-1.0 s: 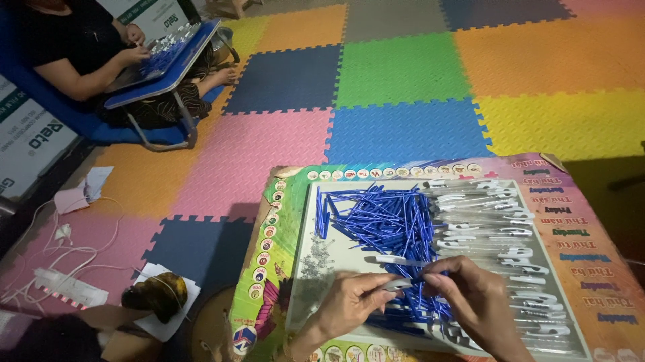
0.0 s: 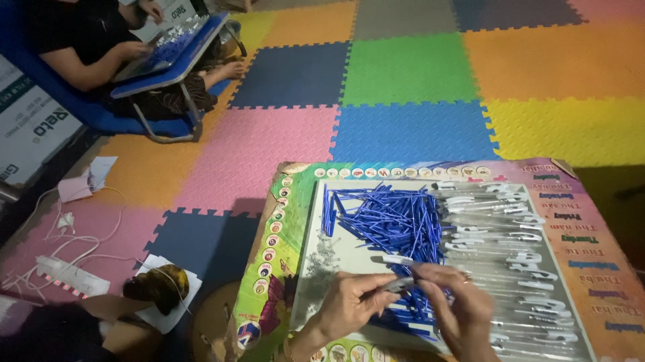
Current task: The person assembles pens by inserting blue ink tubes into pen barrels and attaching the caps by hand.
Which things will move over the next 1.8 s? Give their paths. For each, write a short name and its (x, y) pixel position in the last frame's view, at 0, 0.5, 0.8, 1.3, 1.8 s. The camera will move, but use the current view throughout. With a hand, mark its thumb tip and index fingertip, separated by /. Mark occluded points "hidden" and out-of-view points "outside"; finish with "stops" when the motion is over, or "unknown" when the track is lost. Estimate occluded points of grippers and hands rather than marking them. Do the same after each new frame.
clear pen with grey grip and white cap: (400, 285) (400, 284) (395, 287) (383, 274) (386, 274)
left hand: (395, 294)/(401, 276) (395, 297)/(403, 284) (388, 293)/(389, 310) (373, 280)/(381, 293) (376, 280)/(382, 294)
right hand: (417, 284)/(415, 273) (419, 283)/(413, 279) (415, 295)/(411, 276) (409, 279)/(402, 253) (401, 283)/(396, 262)

